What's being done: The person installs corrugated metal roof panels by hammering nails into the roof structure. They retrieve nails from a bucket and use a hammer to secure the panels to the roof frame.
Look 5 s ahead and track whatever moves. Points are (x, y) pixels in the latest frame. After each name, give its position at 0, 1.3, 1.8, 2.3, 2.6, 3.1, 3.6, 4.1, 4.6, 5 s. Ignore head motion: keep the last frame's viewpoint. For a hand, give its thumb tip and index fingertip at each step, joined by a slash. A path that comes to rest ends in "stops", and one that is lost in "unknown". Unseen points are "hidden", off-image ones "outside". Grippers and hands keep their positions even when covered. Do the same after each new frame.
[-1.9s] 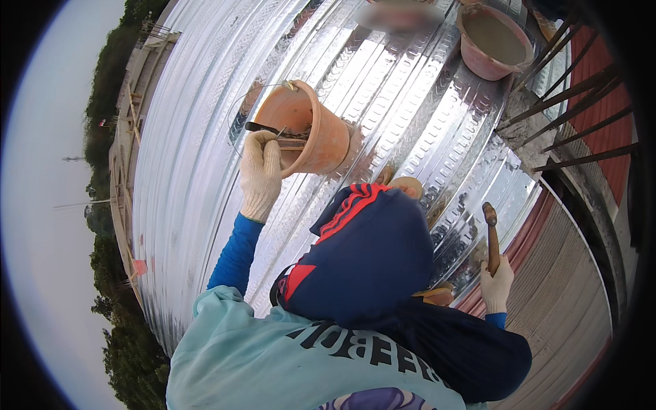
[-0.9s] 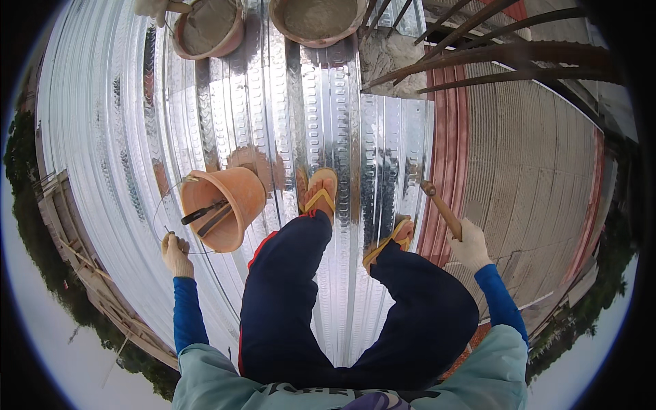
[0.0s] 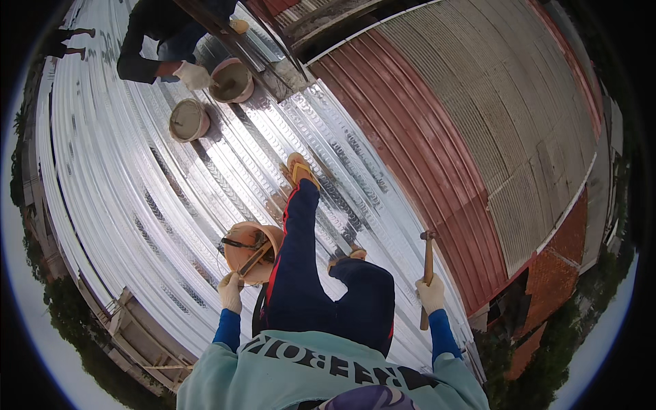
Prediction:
orange plastic bucket: (253, 252) (318, 296) (357, 308) (367, 295) (376, 303) (408, 328) (425, 340) stops
wooden-handled ball-peen hammer: (427, 272) (415, 372) (411, 381) (412, 382) (422, 377) (403, 400) (399, 401) (424, 391) (428, 389) (435, 383)
black-handled metal snips: (239, 244) hidden (362, 315) (375, 298) (385, 309) (419, 332) (435, 342) stops
small wooden-handled tool: (255, 258) (322, 316) (360, 322) (372, 305) (380, 315) (412, 338) (427, 349) (432, 353) (434, 350) (432, 347)
left hand: (234, 273)/(237, 272) (295, 315)/(293, 307) (342, 318)/(341, 314) (355, 311)/(352, 307) (364, 319)/(360, 315) (402, 341)/(398, 338) (420, 352)/(418, 349) (426, 358)/(423, 356) (424, 358)/(421, 355) (422, 355)/(419, 352)
right hand: (419, 282)/(422, 281) (407, 374)/(409, 374) (404, 383)/(405, 384) (406, 385)/(406, 386) (417, 381)/(418, 382) (399, 399)/(399, 401) (396, 402)/(395, 403) (422, 391)/(421, 392) (425, 390)/(424, 390) (432, 384)/(432, 385)

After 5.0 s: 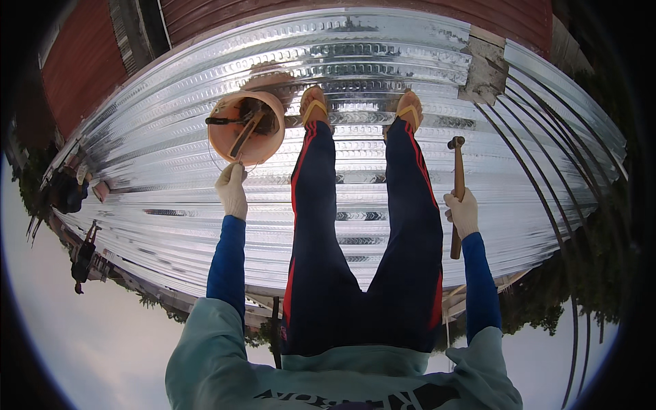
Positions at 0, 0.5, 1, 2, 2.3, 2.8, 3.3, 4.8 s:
orange plastic bucket: (246, 128) (257, 106) (257, 106) (257, 106) (257, 106) (257, 106) hidden hidden
wooden-handled ball-peen hammer: (458, 189) (468, 123) (438, 54) (443, 55) (466, 63) (474, 51) (472, 35) (454, 30)
black-handled metal snips: (224, 121) (228, 108) (228, 108) (228, 108) (228, 108) (228, 108) hidden hidden
left hand: (236, 165)/(239, 161) (223, 149)/(219, 149) (415, 38)/(412, 36) (428, 46)/(426, 42) (451, 43)/(448, 40) (451, 29)/(451, 31) (453, 37)/(453, 35) (445, 38)/(446, 36)
right hand: (447, 196)/(452, 196) (459, 131)/(466, 129) (437, 65)/(445, 62) (440, 65)/(447, 60) (452, 65)/(456, 64) (461, 52)/(466, 53) (464, 36)/(471, 38) (450, 44)/(458, 45)

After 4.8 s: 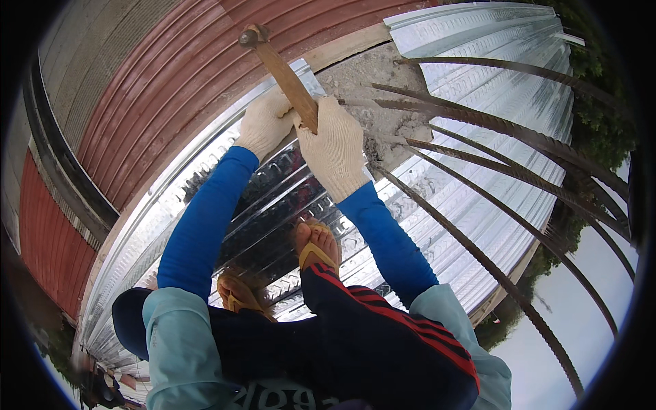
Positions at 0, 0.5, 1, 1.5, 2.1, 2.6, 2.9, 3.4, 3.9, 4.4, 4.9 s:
wooden-handled ball-peen hammer: (294, 92) (362, 162) (360, 146) (357, 142) (370, 143) (361, 146) (356, 155) (345, 149) (365, 157) (371, 158) (410, 174)
left hand: (300, 109)/(299, 101) (309, 106)/(307, 101) stops
right hand: (303, 122)/(317, 111) (350, 182)/(364, 175) (345, 175)/(359, 158) (343, 174)/(357, 162) (353, 172)/(365, 165) (345, 175)/(359, 164) (344, 174)/(356, 167) (336, 168)/(349, 164) (353, 177)/(362, 169) (356, 183)/(366, 176) (354, 191)/(370, 176)

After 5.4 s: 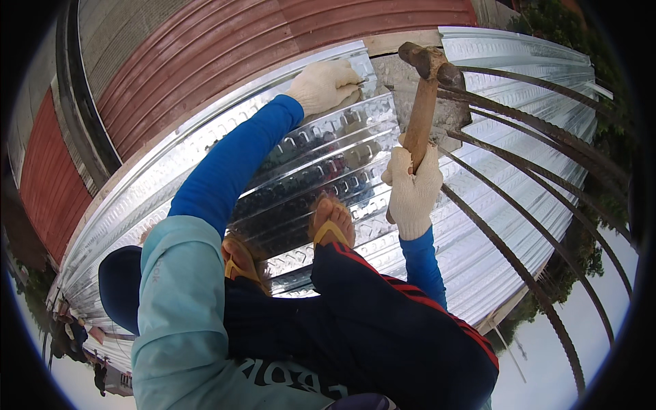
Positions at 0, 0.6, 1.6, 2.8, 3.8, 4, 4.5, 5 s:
wooden-handled ball-peen hammer: (419, 125) (384, 136) (415, 131) (400, 135) (433, 148) (403, 137) (400, 141) (384, 143)
right hand: (397, 149)/(401, 144) (375, 149)/(383, 155) (394, 155)/(397, 157) (389, 159)/(396, 160) (397, 159)/(402, 158) (383, 154)/(394, 159) (385, 149)/(390, 162) (372, 144)/(371, 159)

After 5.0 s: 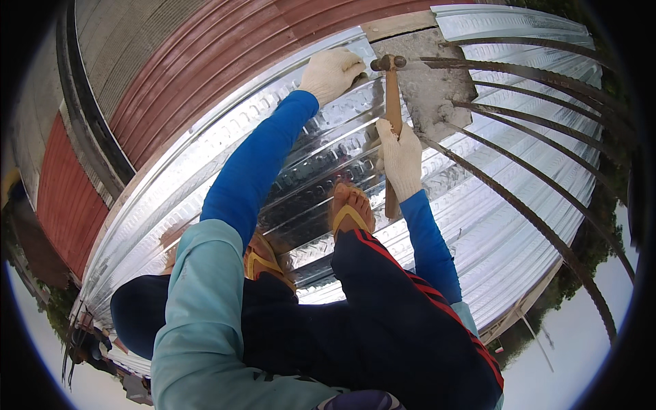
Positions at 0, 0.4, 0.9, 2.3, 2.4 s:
wooden-handled ball-peen hammer: (394, 121) (393, 129) (392, 126) (406, 174) (403, 168)
left hand: (364, 66)/(360, 67) (367, 60)/(363, 60) (370, 62)/(370, 57) (334, 198)/(333, 193) (327, 198)/(326, 192)
right hand: (382, 122)/(383, 139) (380, 126)/(381, 141) (380, 123)/(380, 138) (390, 180)/(392, 190) (388, 174)/(390, 186)

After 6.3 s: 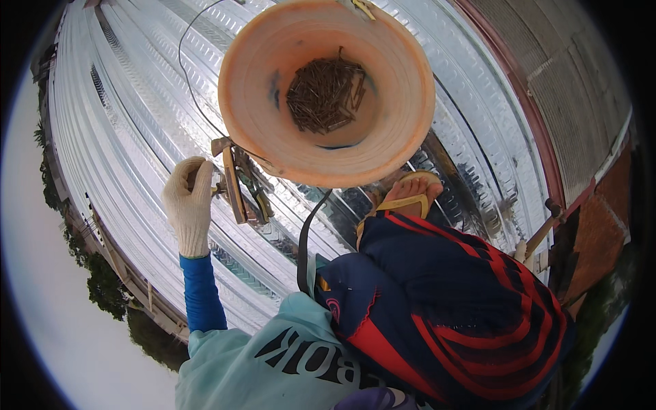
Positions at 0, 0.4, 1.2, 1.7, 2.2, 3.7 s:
wooden-handled ball-peen hammer: (536, 237) (529, 261) (524, 262) (522, 266) (504, 278) (513, 270)
small steel nail: hidden hidden hidden hidden (431, 103) (528, 232)
left hand: (210, 166)/(206, 162) (265, 98)/(258, 95) (353, 107)/(357, 91) (361, 99)/(363, 87) (397, 105)/(431, 24) (531, 231)/(528, 225)
right hand: (524, 240)/(518, 248) (520, 259)/(515, 264) (513, 263)/(507, 268) (510, 267)/(504, 272) (492, 276)/(485, 279) (512, 264)/(506, 262)

